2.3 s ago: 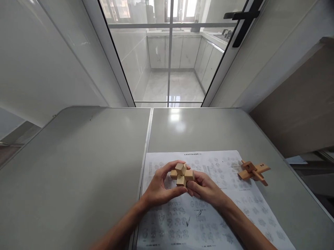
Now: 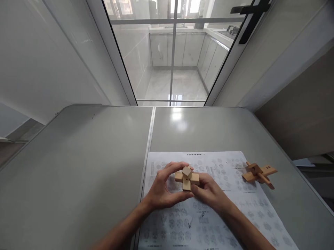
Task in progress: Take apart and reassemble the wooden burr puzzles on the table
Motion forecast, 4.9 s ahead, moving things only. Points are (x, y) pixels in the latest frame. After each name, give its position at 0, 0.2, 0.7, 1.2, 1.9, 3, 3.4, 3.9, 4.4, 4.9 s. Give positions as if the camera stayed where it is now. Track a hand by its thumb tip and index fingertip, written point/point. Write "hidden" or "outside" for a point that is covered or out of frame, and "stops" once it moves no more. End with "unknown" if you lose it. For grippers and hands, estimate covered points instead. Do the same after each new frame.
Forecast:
light wooden notched block with thin neck: (186, 173) (187, 172) (189, 173) (187, 172) (186, 171) (181, 173) (181, 180) (182, 172) (166, 161) (163, 164)
light wooden notched block with black mark: (186, 182) (186, 178) (187, 178) (186, 177) (185, 176) (185, 167) (188, 178) (207, 161) (199, 164) (194, 173)
light wooden notched block: (187, 178) (186, 175) (187, 175) (186, 173) (185, 174) (180, 169) (185, 176) (204, 160) (196, 164) (191, 172)
left hand: (194, 197)/(190, 167) (193, 190)/(188, 164) (194, 191)/(189, 164) (192, 189)/(188, 163) (191, 189)/(187, 164) (188, 179)/(189, 165) (189, 182)/(192, 178) (186, 179)/(181, 160) (169, 164)/(163, 153) (180, 169)/(180, 164)
right hand: (186, 184)/(194, 193) (188, 177)/(187, 179) (189, 178)/(193, 187) (189, 178)/(194, 187) (189, 179)/(195, 189) (186, 178)/(190, 182) (185, 191)/(185, 164) (203, 169)/(205, 154) (196, 170)/(197, 158) (192, 184)/(190, 164)

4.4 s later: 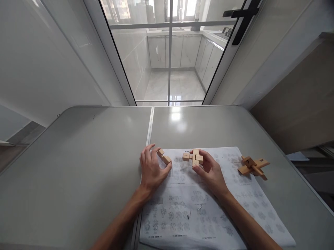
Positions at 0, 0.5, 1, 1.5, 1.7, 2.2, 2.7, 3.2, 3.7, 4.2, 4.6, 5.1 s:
light wooden notched block with black mark: (196, 158) (190, 166) (185, 172) (185, 172) (186, 171) (185, 171) (184, 168) (183, 175) (186, 178) (184, 178) (162, 159) (157, 163)
light wooden notched block: (193, 158) (188, 166) (186, 171) (185, 170) (185, 169) (184, 169) (182, 167) (181, 175) (181, 179) (180, 176) (182, 157) (173, 156)
left hand: (168, 161)/(161, 150) (177, 163)/(178, 160) (180, 168)/(177, 163) (180, 164)/(178, 163) (181, 164)/(179, 165) (180, 163)/(177, 166) (176, 162)/(176, 159) (190, 186)/(188, 163) (194, 194)/(188, 166) (196, 194)/(187, 163) (174, 161)/(163, 148) (162, 167)/(154, 156)
right hand: (192, 164)/(193, 153) (188, 177)/(186, 159) (179, 182)/(179, 161) (180, 180)/(181, 161) (180, 180)/(181, 161) (180, 179)/(181, 161) (187, 167)/(191, 179) (185, 173)/(195, 182) (187, 170)/(193, 184) (185, 170)/(191, 184) (185, 163)/(186, 171) (176, 162)/(177, 165)

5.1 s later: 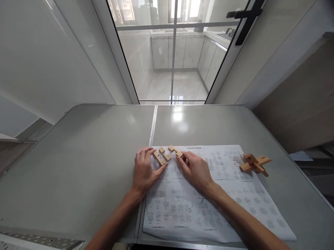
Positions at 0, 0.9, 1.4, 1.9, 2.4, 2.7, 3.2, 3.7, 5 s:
light wooden notched block: (175, 151) (163, 150) stops
brown wooden slat with side notch: (255, 163) (255, 163) (255, 163) (255, 163) (255, 163) (255, 163) (255, 163) (255, 163) (192, 174)
brown wooden slat with cross-shaped notch: (257, 166) (257, 166) (257, 166) (257, 166) (257, 166) (257, 166) (257, 166) (257, 166) (193, 176)
brown wooden slat with closed slot: (250, 160) (250, 160) (250, 160) (250, 160) (250, 160) (250, 160) (250, 160) (250, 160) (193, 174)
left hand: (165, 162)/(157, 151) (161, 160)/(153, 148) (157, 183)/(153, 184) (158, 183)/(155, 186) (159, 184)/(157, 187) (161, 186)/(159, 189) (161, 185)/(159, 188) (160, 186)/(158, 189) (190, 200)/(176, 162)
right hand: (179, 157)/(179, 160) (170, 158)/(168, 155) (211, 185)/(205, 186) (224, 187)/(218, 189) (223, 187)/(217, 190) (224, 188)/(218, 190) (223, 188)/(217, 189) (258, 175)/(256, 174) (200, 174)/(209, 187)

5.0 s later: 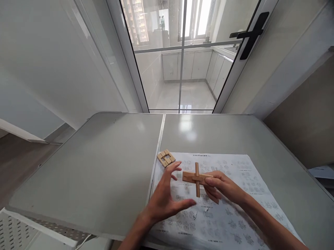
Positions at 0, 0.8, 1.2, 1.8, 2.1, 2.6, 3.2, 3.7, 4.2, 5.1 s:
brown wooden slat with side notch: (197, 178) (198, 171) (208, 170) (204, 158) (203, 159) (202, 161) (202, 158) stops
brown wooden slat with cross-shaped notch: (198, 181) (200, 177) (205, 179) (204, 178) (204, 178) (201, 173) (201, 174) (200, 173) (201, 173) (202, 176)
brown wooden slat with closed slot: (198, 178) (200, 172) (209, 170) (201, 172) (202, 173) (198, 168) stops
left hand: (194, 204)/(181, 165) (210, 200)/(199, 162) (211, 201)/(202, 163) (210, 196)/(202, 163) (211, 198)/(202, 165) (208, 189)/(200, 161) (208, 189)/(198, 161) (207, 187)/(198, 160) (208, 188)/(198, 161) (210, 194)/(199, 162)
right hand: (204, 179)/(214, 193) (206, 170)/(213, 189) (216, 167)/(222, 185) (208, 163)/(213, 174) (207, 165)/(211, 174) (208, 167)/(211, 172) (209, 162)/(210, 163) (213, 160)/(210, 160) (208, 168)/(207, 169) (208, 167)/(209, 169)

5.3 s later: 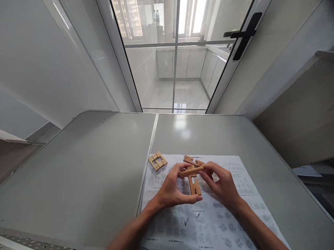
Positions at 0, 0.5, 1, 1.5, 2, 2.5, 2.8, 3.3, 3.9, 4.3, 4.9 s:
brown wooden slat with cross-shaped notch: (194, 182) (194, 182) (194, 183) (194, 186) (195, 185) (195, 185) (191, 176) (187, 176) (190, 180) (188, 177) (192, 190)
brown wooden slat with closed slot: (192, 171) (192, 171) (193, 170) (193, 170) (193, 170) (194, 168) (195, 164) (191, 171) (199, 186) (208, 161) (197, 167)
left hand: (201, 201)/(192, 167) (202, 202)/(193, 169) (202, 203)/(193, 170) (203, 208)/(193, 171) (203, 208)/(194, 172) (203, 208)/(194, 169) (189, 176)/(182, 161) (190, 172)/(191, 176) (197, 184)/(194, 192) (193, 178)/(191, 181) (199, 190)/(190, 194)
right hand: (201, 172)/(201, 173) (200, 172)/(201, 174) (200, 172)/(200, 173) (201, 171)/(201, 172) (201, 171)/(201, 172) (201, 170)/(201, 171) (204, 170)/(204, 171) (194, 182)/(192, 169) (201, 188)/(188, 172) (209, 160)/(206, 161) (199, 166)/(197, 168)

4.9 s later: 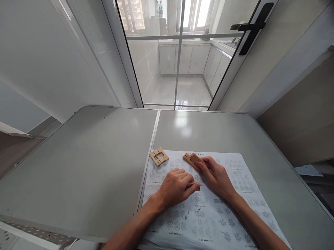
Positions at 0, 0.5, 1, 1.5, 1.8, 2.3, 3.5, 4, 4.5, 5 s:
brown wooden slat with side notch: (192, 162) (190, 169) (191, 173) (192, 175) hidden hidden (152, 175) stops
brown wooden slat with cross-shaped notch: (193, 185) (192, 184) (191, 184) (190, 183) hidden hidden hidden (146, 182) stops
brown wooden slat with closed slot: (199, 163) (197, 163) (195, 165) (194, 167) hidden hidden (159, 169) stops
left hand: (200, 185)/(191, 189) (199, 186)/(191, 185) (197, 183)/(191, 180) (195, 182)/(193, 173) (207, 193)/(205, 176) (186, 186)/(191, 179) (161, 170)/(154, 159) (179, 195)/(186, 197) (186, 198)/(192, 204) (186, 198)/(192, 203)

